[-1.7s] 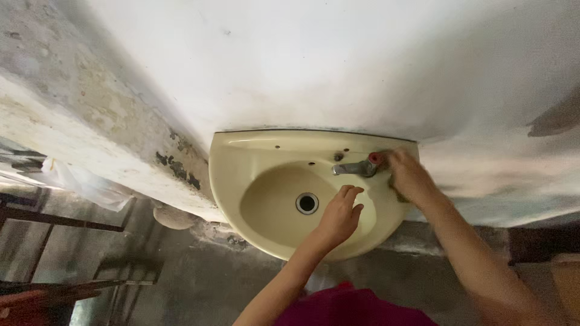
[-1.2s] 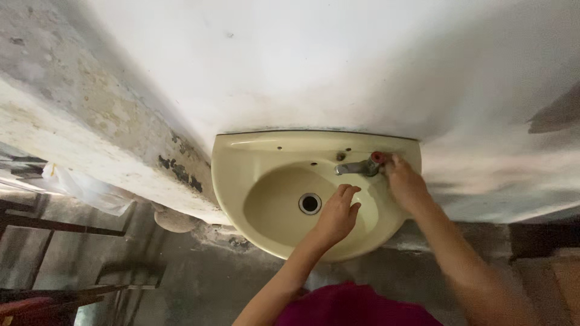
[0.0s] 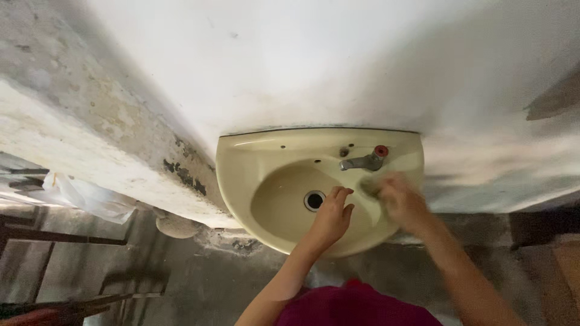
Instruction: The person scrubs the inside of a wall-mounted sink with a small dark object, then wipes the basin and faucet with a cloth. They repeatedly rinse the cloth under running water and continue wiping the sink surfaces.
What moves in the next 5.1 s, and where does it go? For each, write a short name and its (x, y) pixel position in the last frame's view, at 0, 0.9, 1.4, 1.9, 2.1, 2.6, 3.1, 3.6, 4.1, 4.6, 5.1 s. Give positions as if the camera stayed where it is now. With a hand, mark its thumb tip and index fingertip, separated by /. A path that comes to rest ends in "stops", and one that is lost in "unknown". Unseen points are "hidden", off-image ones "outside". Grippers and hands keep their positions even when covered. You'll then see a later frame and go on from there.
olive green cloth: (372, 187) (351, 210) (360, 199) (377, 198) (369, 195) (361, 185) (360, 187) (363, 187) (338, 175) (368, 199) (379, 188)
left hand: (351, 206)/(351, 191) (328, 186)/(329, 185) (337, 186)/(340, 187) (333, 191)/(329, 177) (341, 193)/(334, 167) (345, 196)/(338, 166) (338, 195)/(337, 166) (335, 194)/(337, 167) (335, 192)/(337, 180) (333, 194)/(338, 168) (333, 195)/(337, 167)
right hand: (386, 198)/(383, 184) (369, 218)/(373, 217) (390, 191)/(389, 180) (407, 180)/(391, 171) (364, 177)/(378, 169) (364, 179)/(369, 180) (365, 180)/(370, 177) (365, 181)/(371, 179) (341, 188)/(346, 185) (371, 193)/(377, 193) (374, 165)/(386, 159)

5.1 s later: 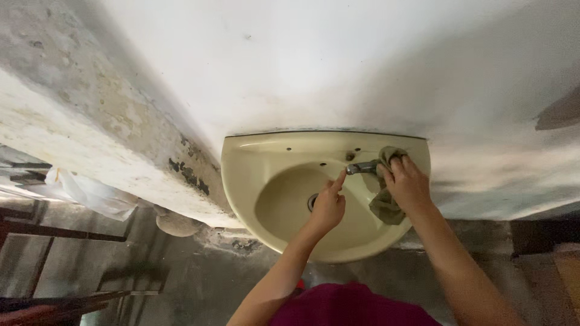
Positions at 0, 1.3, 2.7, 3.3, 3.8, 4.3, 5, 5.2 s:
olive green cloth: (386, 192) (379, 198) (392, 197) (377, 193) (366, 182) (366, 197) (389, 198) (383, 199)
right hand: (381, 169)/(394, 163) (386, 183)/(391, 181) (406, 181)/(410, 187) (389, 192)/(387, 185) (371, 197)/(376, 193) (373, 199)/(375, 192) (395, 173)/(396, 169) (393, 190)/(395, 186)

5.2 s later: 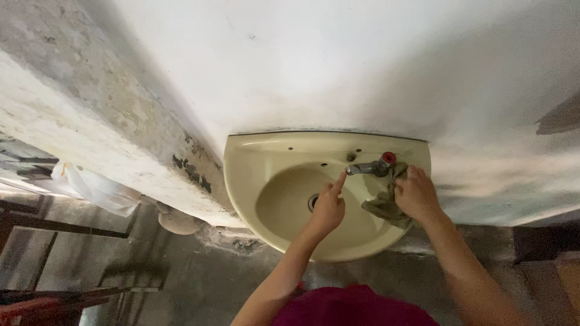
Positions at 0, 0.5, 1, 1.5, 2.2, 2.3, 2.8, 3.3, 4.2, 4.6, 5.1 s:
olive green cloth: (386, 199) (390, 196) (353, 181) (352, 176) (376, 218) (372, 213) (420, 196) (403, 211) (399, 190) (396, 198) (393, 204)
left hand: (338, 201)/(343, 170) (338, 200)/(341, 171) (341, 201)/(337, 177) (336, 203)/(335, 181) (363, 196)/(363, 192) (362, 187)/(360, 184) (383, 216)/(380, 201) (383, 227)/(380, 212) (387, 223)/(385, 208) (384, 224)/(384, 219) (384, 225)/(384, 224)
right hand: (396, 191)/(398, 187) (399, 180)/(402, 175) (356, 177)/(357, 166) (372, 188)/(364, 181) (387, 215)/(382, 205) (383, 228)/(383, 224) (431, 173)/(441, 164) (419, 192)/(422, 187) (408, 166)/(407, 149) (399, 175)/(403, 159) (403, 194)/(403, 179)

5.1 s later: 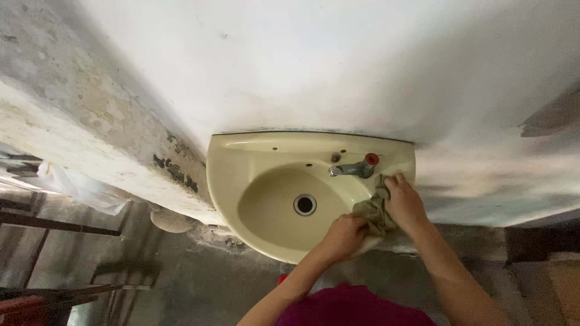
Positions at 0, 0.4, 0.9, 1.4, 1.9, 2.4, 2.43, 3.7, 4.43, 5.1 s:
olive green cloth: (375, 208) (377, 205) (373, 206) (384, 204) (363, 219) (261, 174) (259, 175) (251, 178) (247, 188) (244, 182)
left hand: (364, 230)/(365, 230) (364, 228)/(363, 227) (358, 226)/(359, 223) (362, 225)/(363, 220) (342, 226)/(344, 222) (253, 189)/(256, 187) (251, 189)/(254, 187) (231, 188)/(233, 187) stops
right hand: (386, 199)/(386, 184) (391, 183)/(386, 165) (386, 180)/(385, 162) (395, 176)/(393, 159) (370, 204)/(361, 188) (263, 160)/(259, 149) (261, 164)/(257, 154) (260, 161)/(255, 156) (253, 170)/(244, 166) (243, 164)/(237, 162)

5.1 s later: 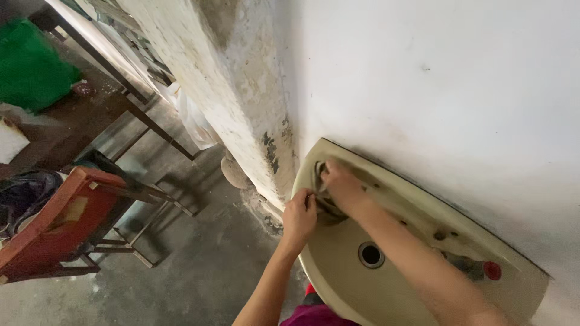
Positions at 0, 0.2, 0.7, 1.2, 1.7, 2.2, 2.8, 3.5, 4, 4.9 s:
olive green cloth: (324, 197) (328, 196) (328, 194) (322, 199) (321, 179) (314, 191) (321, 199) (335, 294) outside (318, 282)
left hand: (312, 195)/(313, 193) (312, 195)/(313, 194) (313, 195)/(314, 193) (313, 196)/(314, 194) (306, 192)/(307, 190) (303, 192)/(304, 191) (308, 194)/(308, 193) (345, 266)/(344, 261) (397, 313)/(396, 304) (324, 212)/(327, 205)
right hand: (331, 179)/(326, 173) (337, 179)/(332, 172) (340, 180)/(333, 169) (328, 186)/(323, 177) (327, 154)/(329, 152) (319, 175)/(318, 170) (331, 183)/(323, 175) (332, 298)/(324, 288) outside (319, 271)/(322, 261)

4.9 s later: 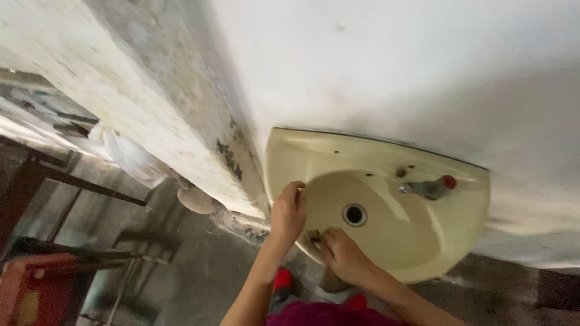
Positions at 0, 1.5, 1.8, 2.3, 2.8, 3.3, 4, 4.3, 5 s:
olive green cloth: (322, 255) (366, 208) (348, 233) (321, 222) (436, 256) (441, 207) (456, 190) (436, 210) (445, 185)
left hand: (302, 192)/(302, 185) (311, 198)/(312, 189) (310, 197)/(311, 189) (310, 199)/(311, 191) (321, 206)/(323, 196) (400, 269)/(400, 243) stops
right hand: (319, 245)/(318, 236) (372, 220)/(371, 196) (348, 242)/(344, 222) (317, 217)/(314, 205) (441, 253)/(447, 264) (434, 209)/(442, 192) (455, 198)/(463, 181) (435, 235)/(441, 215) (434, 219)/(444, 195)

